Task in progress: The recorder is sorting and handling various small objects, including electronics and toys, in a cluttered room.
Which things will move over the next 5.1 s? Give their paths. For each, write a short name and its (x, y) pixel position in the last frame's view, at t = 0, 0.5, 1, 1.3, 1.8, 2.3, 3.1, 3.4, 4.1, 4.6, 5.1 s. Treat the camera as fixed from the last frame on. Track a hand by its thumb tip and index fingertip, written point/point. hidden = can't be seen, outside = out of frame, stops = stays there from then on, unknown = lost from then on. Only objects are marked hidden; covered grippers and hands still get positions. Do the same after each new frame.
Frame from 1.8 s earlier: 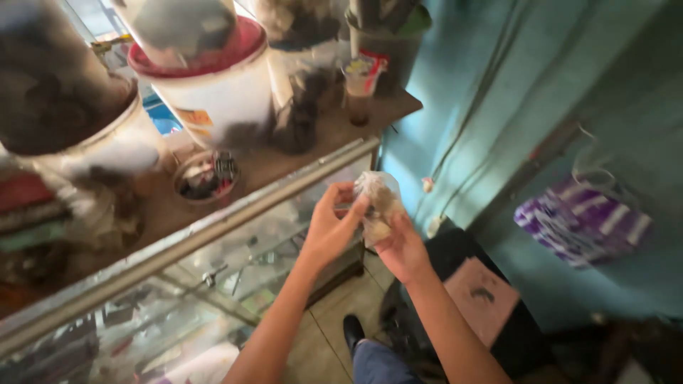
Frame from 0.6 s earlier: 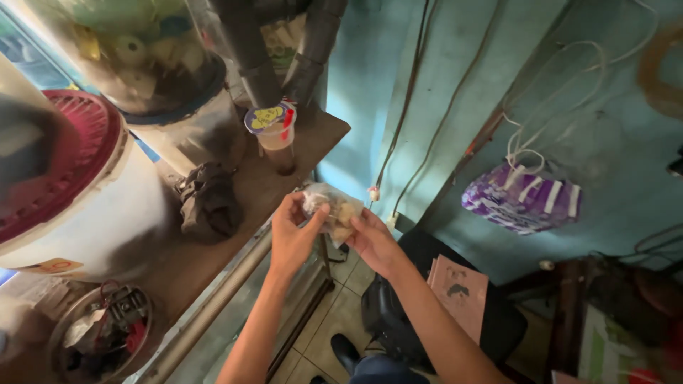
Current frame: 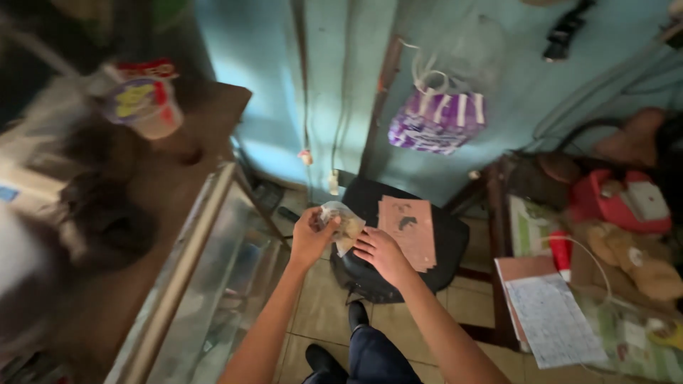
small clear plastic bag of pale pieces: (341, 226) (352, 234) (352, 239) (353, 240) (360, 237) (347, 258) (347, 258) (347, 258) (357, 254) (363, 256) (378, 240)
stack of pink booklets: (408, 231) (399, 245) (400, 244) (409, 246) (429, 253) stops
plastic drink cup with purple and yellow lid: (153, 112) (153, 112) (153, 112) (153, 112) (153, 112) (153, 112) (177, 143) (288, 184) (333, 247) (336, 253) (354, 223)
left hand: (337, 220)/(326, 211) (349, 225)/(343, 220) (348, 228)/(341, 227) (351, 229)/(344, 228) (358, 237)/(345, 224) (168, 147)/(104, 147) (211, 148)/(162, 135) (309, 195)/(277, 171) (347, 259)/(325, 234) (352, 266)/(329, 238) (376, 306)/(353, 277)
right hand: (373, 230)/(361, 230) (359, 266)/(385, 237) (368, 257)/(386, 231) (375, 257)/(393, 232) (365, 260)/(374, 232) (288, 199)/(291, 173) (327, 192)/(330, 166) (372, 206)/(379, 190) (348, 266)/(366, 257) (351, 269)/(377, 253) (410, 282)/(439, 271)

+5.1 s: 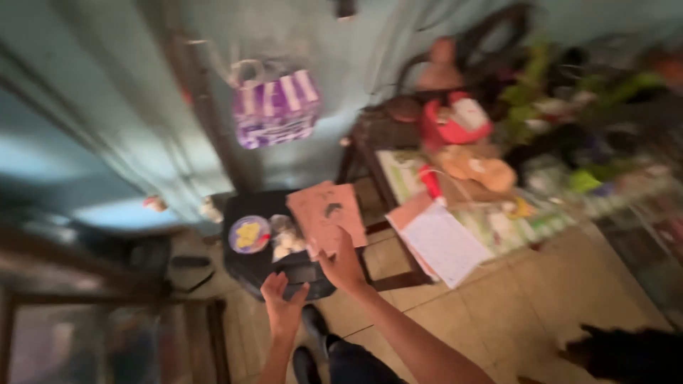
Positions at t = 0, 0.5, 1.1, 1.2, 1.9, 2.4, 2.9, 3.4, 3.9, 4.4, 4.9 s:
tan plush animal toy: (477, 169) (477, 169) (474, 167) (467, 167) (481, 139) (476, 148) (493, 150) (486, 142) (496, 149) (497, 150) (497, 158)
left hand: (307, 290)/(275, 278) (425, 244)/(420, 232) (506, 159)/(481, 144) (500, 154)/(475, 142) (531, 130)/(522, 130) (534, 131)/(518, 126) (559, 133)/(555, 136) (573, 126)/(562, 115) (562, 133)/(529, 128) (584, 131)/(550, 120) (584, 137)/(558, 123)
right hand: (322, 251)/(340, 227) (451, 246)/(453, 240) (585, 229)/(580, 215) (584, 221)/(578, 212) (556, 146)/(553, 130) (556, 126)/(542, 122) (568, 124)/(552, 114) (564, 106)/(548, 99) (586, 114)/(562, 106) (590, 124)/(562, 113) (586, 126)/(571, 92)

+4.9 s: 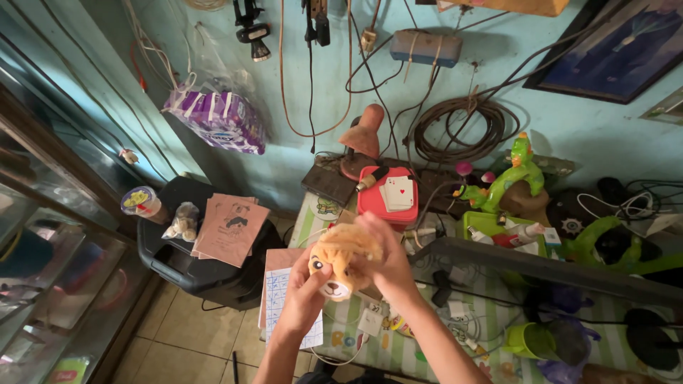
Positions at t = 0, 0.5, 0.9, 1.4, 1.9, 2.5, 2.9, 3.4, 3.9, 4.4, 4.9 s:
tan plush animal toy: (345, 259) (346, 258) (369, 262) (376, 252) (383, 253) (326, 219) (281, 215) (265, 283) (274, 279) (267, 295) (267, 295)
brown cardboard box: (357, 267) (357, 267) (357, 267) (357, 267) (357, 267) (357, 267) (359, 259) (353, 256) (346, 260) (345, 254) (342, 239)
left hand: (327, 264)/(335, 240) (343, 256)/(337, 240) (346, 257)/(347, 249) (346, 259)/(348, 250) (343, 267)/(346, 259) (317, 244)/(316, 219) (295, 235)/(294, 219) (295, 321)/(295, 285) (288, 302)/(284, 272) (304, 284)/(302, 281) (289, 264)/(296, 259)
right hand: (352, 257)/(370, 214) (349, 250)/(348, 236) (362, 251)/(351, 238) (369, 246)/(368, 233) (358, 259)/(356, 250) (370, 301)/(373, 308) (382, 299)/(393, 303) (377, 283)/(375, 290) (372, 287)/(371, 287) (364, 283)/(380, 272) (381, 277)/(380, 263)

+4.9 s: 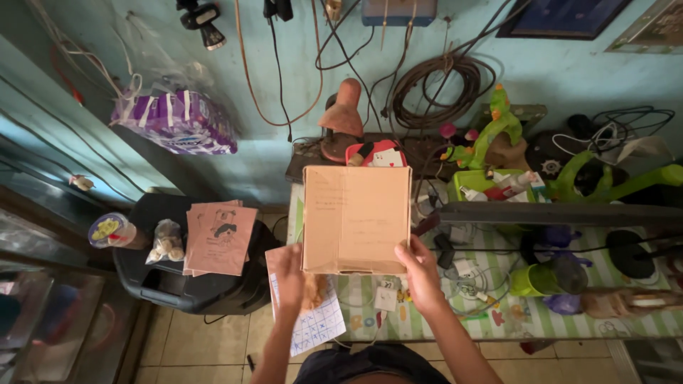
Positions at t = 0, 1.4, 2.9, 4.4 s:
brown cardboard box: (356, 219) (345, 254) (347, 245) (249, 225)
left hand: (301, 254)/(306, 247) (290, 238)/(309, 246) (302, 272)/(302, 245) (248, 284)/(258, 279)
right hand: (399, 247)/(394, 234) (390, 237)/(380, 234) (388, 248)/(383, 229) (367, 255)/(376, 237)

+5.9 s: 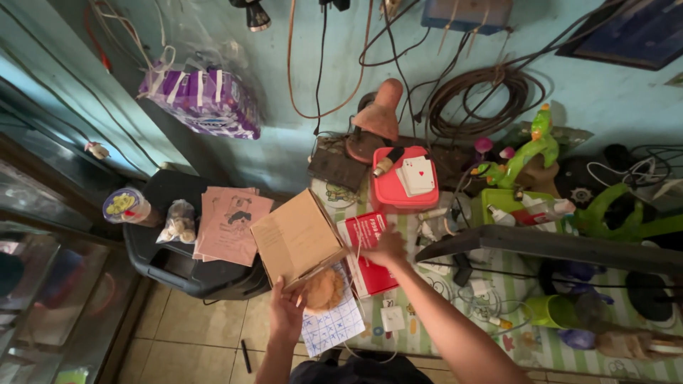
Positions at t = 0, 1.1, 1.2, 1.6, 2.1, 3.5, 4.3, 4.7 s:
brown cardboard box: (298, 239) (300, 237) (301, 236) (332, 237) (276, 216) (402, 340) (478, 330) (462, 321)
red sound card box: (372, 253) (393, 252) (400, 250) (383, 239) (401, 252) outside (536, 367) (518, 342)
left hand: (277, 282)/(288, 278) (278, 278)/(288, 273) (279, 276)/(289, 271) (326, 269)/(322, 257) (242, 262)/(247, 247) (355, 344)/(355, 328) (473, 362)/(455, 345) (462, 345)/(444, 341)
right hand: (351, 253)/(396, 223) (389, 268)/(421, 250) (397, 264)/(429, 251) (398, 241)/(405, 236) (422, 257)/(416, 247) outside (573, 380)/(556, 366) (550, 350)/(536, 339)

